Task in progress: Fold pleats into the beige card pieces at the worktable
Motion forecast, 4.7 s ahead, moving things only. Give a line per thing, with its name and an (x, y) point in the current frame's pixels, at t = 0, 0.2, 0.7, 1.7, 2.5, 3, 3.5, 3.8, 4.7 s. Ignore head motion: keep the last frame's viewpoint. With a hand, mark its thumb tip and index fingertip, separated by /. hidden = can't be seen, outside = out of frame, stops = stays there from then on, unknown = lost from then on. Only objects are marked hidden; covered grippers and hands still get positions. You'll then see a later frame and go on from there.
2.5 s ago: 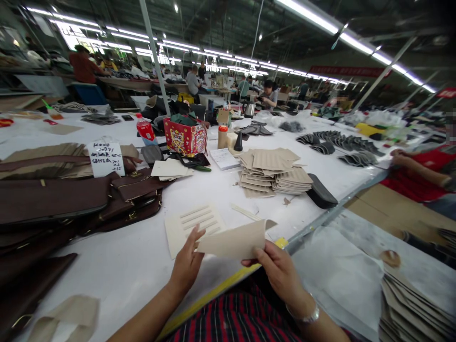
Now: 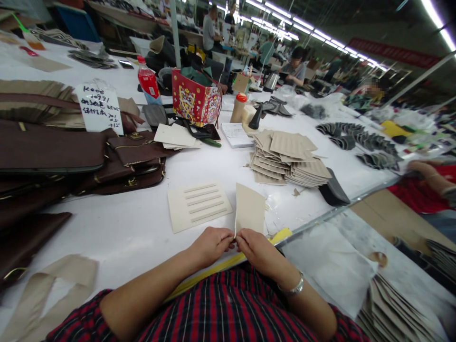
beige card piece: (250, 211) (250, 211) (250, 211) (254, 210) (253, 211) (253, 212) (253, 213) (253, 213) (243, 242)
left hand: (234, 238)/(238, 246) (234, 239)/(237, 247) (233, 238)/(234, 245) (239, 237)/(240, 245) (237, 234)/(239, 241) (234, 237)/(236, 247) (234, 237)/(235, 246) (237, 232)/(236, 242) (230, 218)/(245, 206)
right hand: (238, 238)/(238, 246) (238, 239)/(239, 247) (240, 240)/(238, 245) (242, 236)/(244, 245) (240, 235)/(240, 243) (239, 236)/(239, 245) (239, 237)/(240, 247) (239, 241)/(241, 248) (249, 212)/(245, 217)

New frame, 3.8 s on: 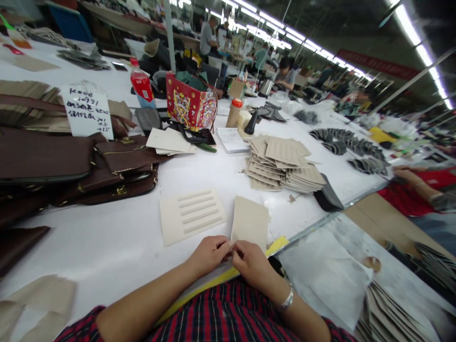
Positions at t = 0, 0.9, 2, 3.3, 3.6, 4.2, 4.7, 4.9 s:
beige card piece: (249, 223) (238, 255) (238, 254) (237, 253) (237, 253) (235, 248) stops
left hand: (233, 244)/(232, 255) (226, 229)/(241, 215) (221, 231)/(238, 216) (219, 233)/(236, 218) (223, 230)/(237, 217) (231, 220)/(236, 224) (228, 222)/(231, 228) (227, 223)/(228, 231)
right hand: (234, 254)/(236, 262) (245, 223)/(240, 228) (240, 221)/(237, 231) (239, 224)/(237, 231) (238, 225)/(235, 231) (235, 224)/(233, 230) stops

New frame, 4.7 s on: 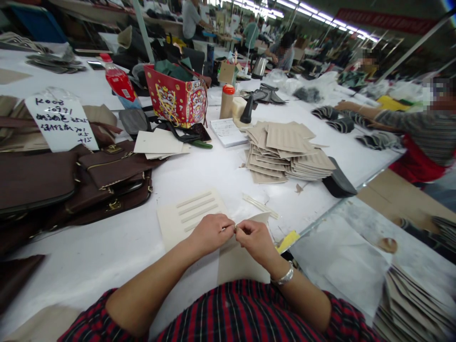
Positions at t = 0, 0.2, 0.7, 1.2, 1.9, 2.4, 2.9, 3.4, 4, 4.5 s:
left hand: (232, 228)/(236, 234) (231, 228)/(233, 237) (237, 230)/(237, 234) (238, 233)/(240, 235) (243, 238)/(238, 241) (239, 230)/(242, 234) (243, 237)/(241, 238) (242, 232)/(243, 238) (246, 244)/(241, 244) (248, 236)/(245, 240)
right hand: (238, 230)/(236, 237) (237, 231)/(235, 237) (239, 230)/(236, 239) (241, 235)/(241, 241) (244, 235)/(241, 241) (244, 232)/(241, 239) (244, 235)/(240, 241) (244, 235)/(241, 242) (246, 238)/(243, 248) (249, 238)/(248, 245)

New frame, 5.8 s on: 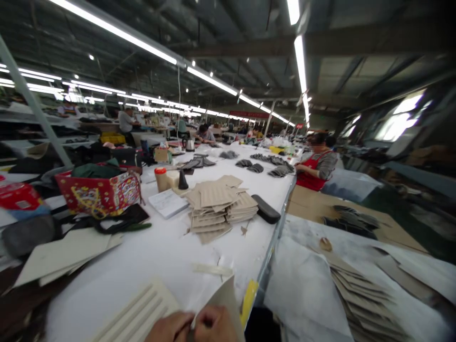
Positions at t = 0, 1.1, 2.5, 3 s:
beige card piece: (222, 306) outside outside outside
left hand: (201, 311)/(204, 308) (196, 323)/(205, 328) (205, 318)/(189, 332) outside
right hand: (199, 316)/(197, 325) (198, 319)/(206, 340) (212, 309)/(218, 337) (213, 333)/outside

